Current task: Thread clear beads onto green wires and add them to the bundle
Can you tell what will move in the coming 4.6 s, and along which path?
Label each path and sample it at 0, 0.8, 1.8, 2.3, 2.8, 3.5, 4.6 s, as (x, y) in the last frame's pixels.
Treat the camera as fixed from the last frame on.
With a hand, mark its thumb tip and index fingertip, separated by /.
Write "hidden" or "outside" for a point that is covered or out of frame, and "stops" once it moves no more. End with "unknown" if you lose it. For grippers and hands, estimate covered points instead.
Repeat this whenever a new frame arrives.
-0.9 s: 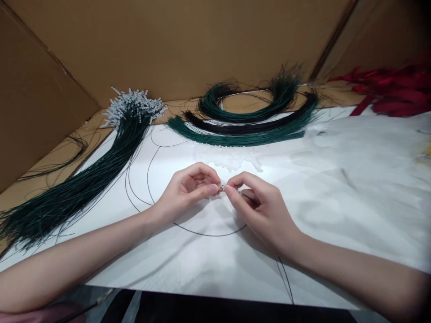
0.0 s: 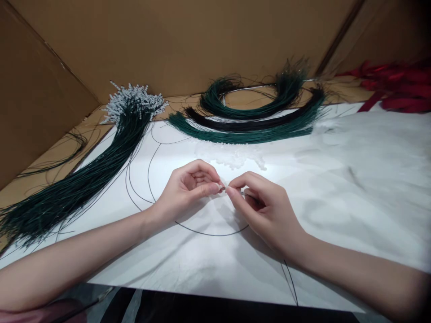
left hand: (224, 187)/(217, 181) (225, 189)/(218, 182) (223, 192)/(218, 182) (225, 190)/(215, 182) (223, 192)/(221, 184) (219, 187)/(224, 183) (211, 165)/(215, 163)

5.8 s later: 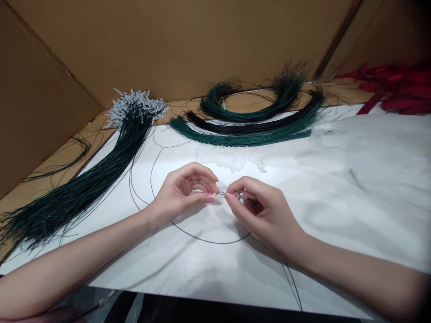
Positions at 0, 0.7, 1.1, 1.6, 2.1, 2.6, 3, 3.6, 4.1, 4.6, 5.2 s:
left hand: (219, 200)/(216, 181) (221, 206)/(219, 181) (221, 206)/(218, 181) (220, 205)/(218, 179) (220, 205)/(218, 180) (220, 205)/(217, 180) (222, 207)/(218, 180) (221, 206)/(219, 181) (223, 209)/(221, 185) (221, 204)/(224, 182) (215, 194)/(218, 181)
right hand: (229, 197)/(229, 203) (227, 201)/(227, 208) (226, 203)/(227, 210) (226, 202)/(226, 210) (226, 203)/(226, 211) (227, 204)/(224, 212) (227, 204)/(224, 212) (228, 203)/(223, 211) (225, 202)/(225, 210) (230, 201)/(229, 200) (230, 200)/(226, 200)

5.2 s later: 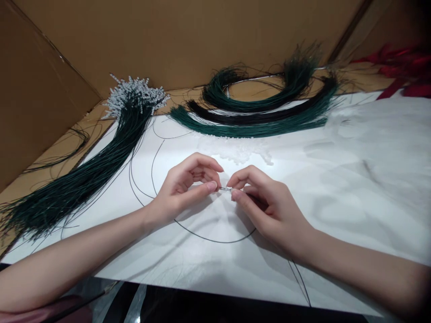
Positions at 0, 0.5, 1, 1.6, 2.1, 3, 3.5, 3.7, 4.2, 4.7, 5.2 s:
green wire strand with clear beads: (220, 241) (219, 240) (219, 240) (221, 244) (221, 244) (221, 244) (220, 245) (220, 246) (219, 244) (217, 244) (221, 259)
left hand: (220, 187)/(223, 173) (221, 189)/(223, 171) (218, 185)/(220, 170) (220, 192)/(221, 176) (219, 192)/(221, 175) (218, 192)/(220, 174) (217, 192)/(218, 173) (217, 191)/(215, 172) (214, 187)/(212, 168) (209, 185)/(208, 166) (216, 199)/(220, 180)
right hand: (235, 193)/(231, 193) (235, 196)/(229, 195) (235, 194)/(229, 195) (244, 194)/(230, 191) (242, 191)/(228, 190) (241, 197)/(227, 192) (240, 195)/(229, 189) (239, 194)/(231, 188) (234, 190)/(233, 188) (230, 187)/(231, 198) (225, 204)/(225, 209)

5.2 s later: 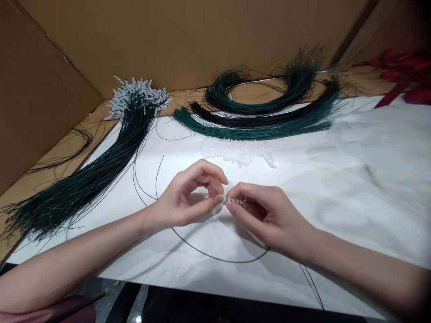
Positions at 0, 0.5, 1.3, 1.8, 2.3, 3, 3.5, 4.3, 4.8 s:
green wire strand with clear beads: (226, 261) (228, 261) (229, 265) (229, 265) (228, 262) (225, 269) (225, 275) (224, 283) (221, 284)
left hand: (221, 202)/(225, 183) (223, 203)/(227, 189) (222, 203)/(228, 192) (223, 197)/(229, 194) (226, 198)/(226, 200) (217, 181)/(221, 198) (230, 190)/(223, 205) (231, 190)/(225, 212) (228, 189)/(216, 207)
right hand: (230, 206)/(229, 212) (230, 204)/(228, 211) (230, 199)/(228, 208) (231, 198)/(230, 207) (233, 199)/(230, 208) (235, 202)/(230, 208) (233, 200)/(233, 210) (234, 203)/(235, 193) (232, 201)/(236, 190)

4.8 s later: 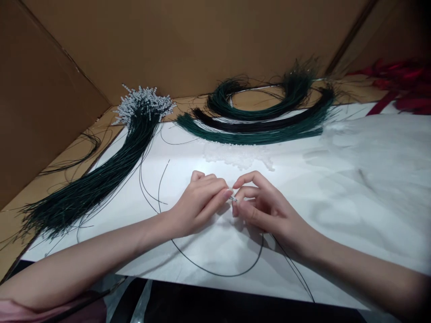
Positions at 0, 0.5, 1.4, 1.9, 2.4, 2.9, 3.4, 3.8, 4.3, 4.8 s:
green wire strand with clear beads: (224, 275) (203, 276) (107, 106) (127, 165) (134, 173) hidden hidden hidden hidden hidden
left hand: (229, 191)/(218, 207) (208, 170)/(223, 178) unknown
right hand: (233, 201)/(236, 191) (233, 183)/(234, 197) outside (141, 77)/(148, 78) (141, 88)/(147, 87) (237, 64)/(236, 85) (239, 78)/(241, 83) (226, 110)/(225, 110) (242, 118)/(242, 119) (258, 119)/(259, 118)

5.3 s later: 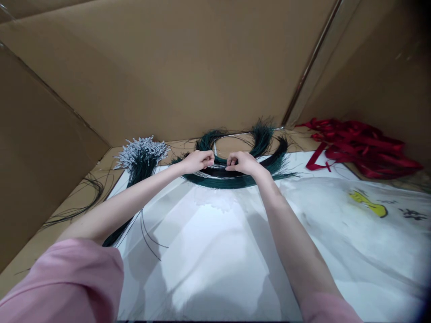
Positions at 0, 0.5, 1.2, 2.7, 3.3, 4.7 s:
thin dark green wire: (221, 165) (218, 162) (208, 142) (196, 158) (175, 159) (187, 270)
left hand: (215, 164)/(213, 163) (209, 159)/(206, 164) (181, 147)/(173, 153) (197, 160)/(190, 169) (142, 160)/(150, 170) (191, 196)/(196, 208)
right hand: (226, 166)/(227, 162) (223, 167)/(222, 164) (233, 160)/(232, 157) (196, 158)/(199, 164) (210, 144)/(212, 160) (208, 205)/(210, 219)

